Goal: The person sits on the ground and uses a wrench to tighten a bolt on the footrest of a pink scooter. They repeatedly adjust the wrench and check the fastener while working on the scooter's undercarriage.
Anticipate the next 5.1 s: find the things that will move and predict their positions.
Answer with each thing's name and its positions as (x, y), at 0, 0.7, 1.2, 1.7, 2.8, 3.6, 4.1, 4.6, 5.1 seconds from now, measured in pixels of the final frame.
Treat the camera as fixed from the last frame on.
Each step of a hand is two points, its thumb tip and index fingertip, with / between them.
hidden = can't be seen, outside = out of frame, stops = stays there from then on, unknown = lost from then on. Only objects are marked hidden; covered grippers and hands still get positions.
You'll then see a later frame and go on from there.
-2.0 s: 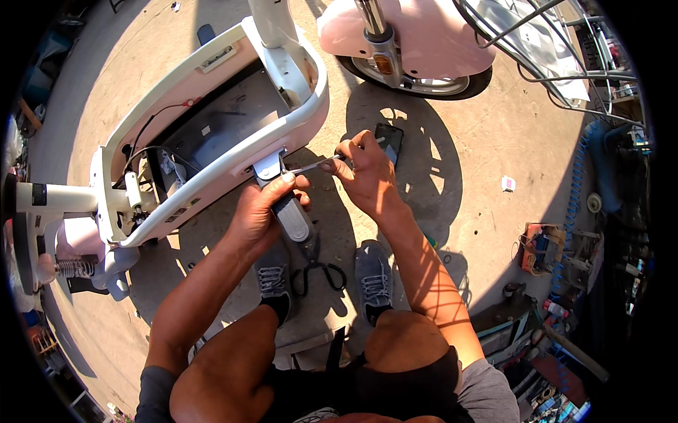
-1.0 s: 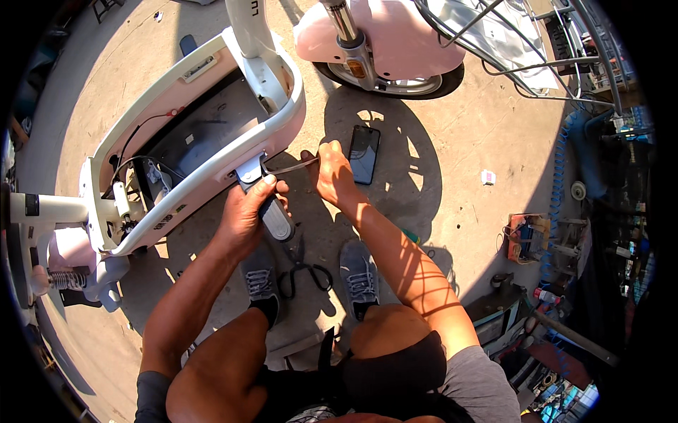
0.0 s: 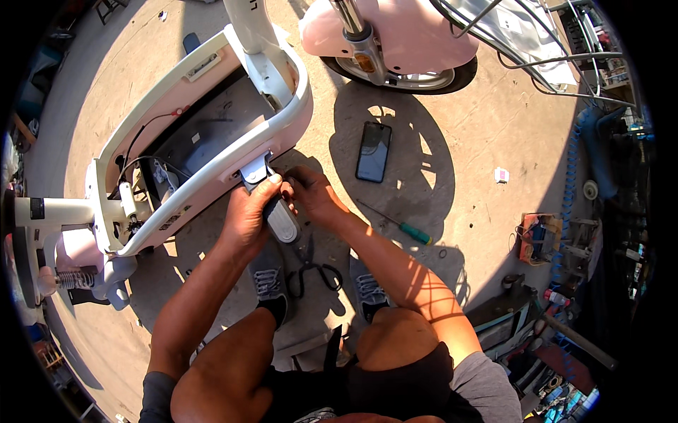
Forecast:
long silver L-shaped hex wrench: (291, 180) (317, 161) (319, 154) (318, 158) (315, 157) (310, 159) (298, 169) (293, 173) (293, 175)
right hand: (286, 183)/(282, 181) (305, 170)/(320, 157) (308, 165)/(324, 150) (310, 166)/(323, 150) (324, 164)/(340, 144) (315, 143)/(326, 151) (298, 166)/(306, 170) (293, 175)/(296, 177) (288, 178)/(284, 174)

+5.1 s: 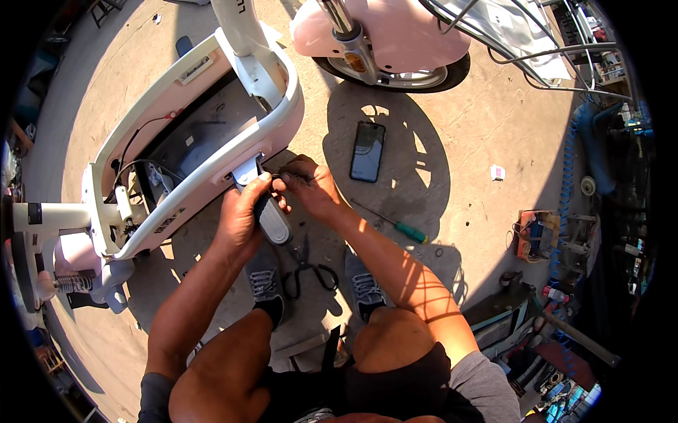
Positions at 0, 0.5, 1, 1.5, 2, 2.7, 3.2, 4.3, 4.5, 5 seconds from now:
long silver L-shaped hex wrench: (286, 176) (290, 177) (308, 160) (310, 153) (310, 150) (309, 146) (295, 166) (293, 170) (294, 165) (319, 151)
right hand: (281, 179)/(277, 175) (284, 181)/(284, 176) (295, 173)/(305, 161) (296, 165)/(308, 152) (299, 167)/(308, 144) (314, 125)/(328, 134) (295, 150)/(311, 163) (309, 170)/(302, 171) (302, 159)/(294, 160) (317, 148)/(309, 157)

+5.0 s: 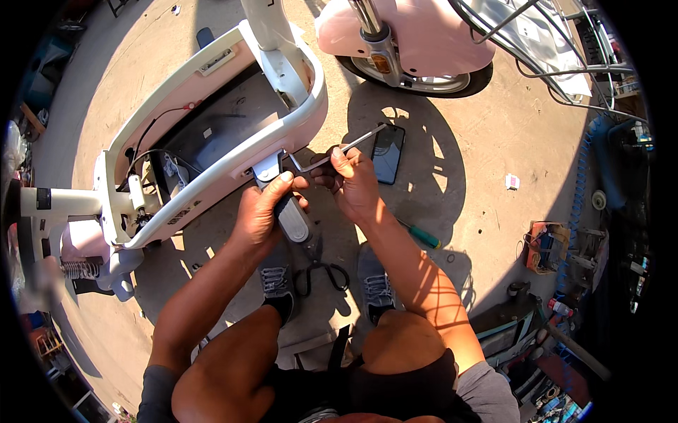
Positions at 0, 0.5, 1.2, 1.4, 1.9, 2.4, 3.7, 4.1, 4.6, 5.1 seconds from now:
long silver L-shaped hex wrench: (339, 151) (337, 141) (334, 138) (333, 142) (334, 143) (329, 147) (314, 162) (318, 161) (321, 160) (327, 156)
right hand: (337, 148)/(328, 156) (322, 145)/(316, 146) (319, 141)/(313, 147) (321, 143)/(313, 149) (323, 143)/(321, 148) (354, 126)/(353, 124) (324, 160)/(325, 158) (325, 154)/(334, 136) (330, 157)/(321, 158) (325, 155)/(316, 159)

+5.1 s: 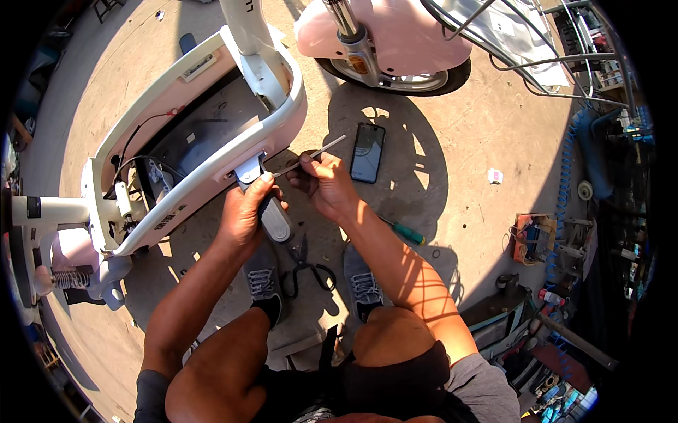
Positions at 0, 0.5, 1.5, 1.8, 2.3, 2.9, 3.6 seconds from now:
long silver L-shaped hex wrench: (308, 157) (319, 145) (315, 133) (317, 132) (310, 135) (312, 137) (309, 143)
right hand: (306, 155)/(298, 160) (309, 145)/(307, 146) (316, 131)/(324, 123) (335, 119)/(326, 99) (332, 107)/(325, 104) (337, 116)/(336, 111) (332, 124)/(336, 120)

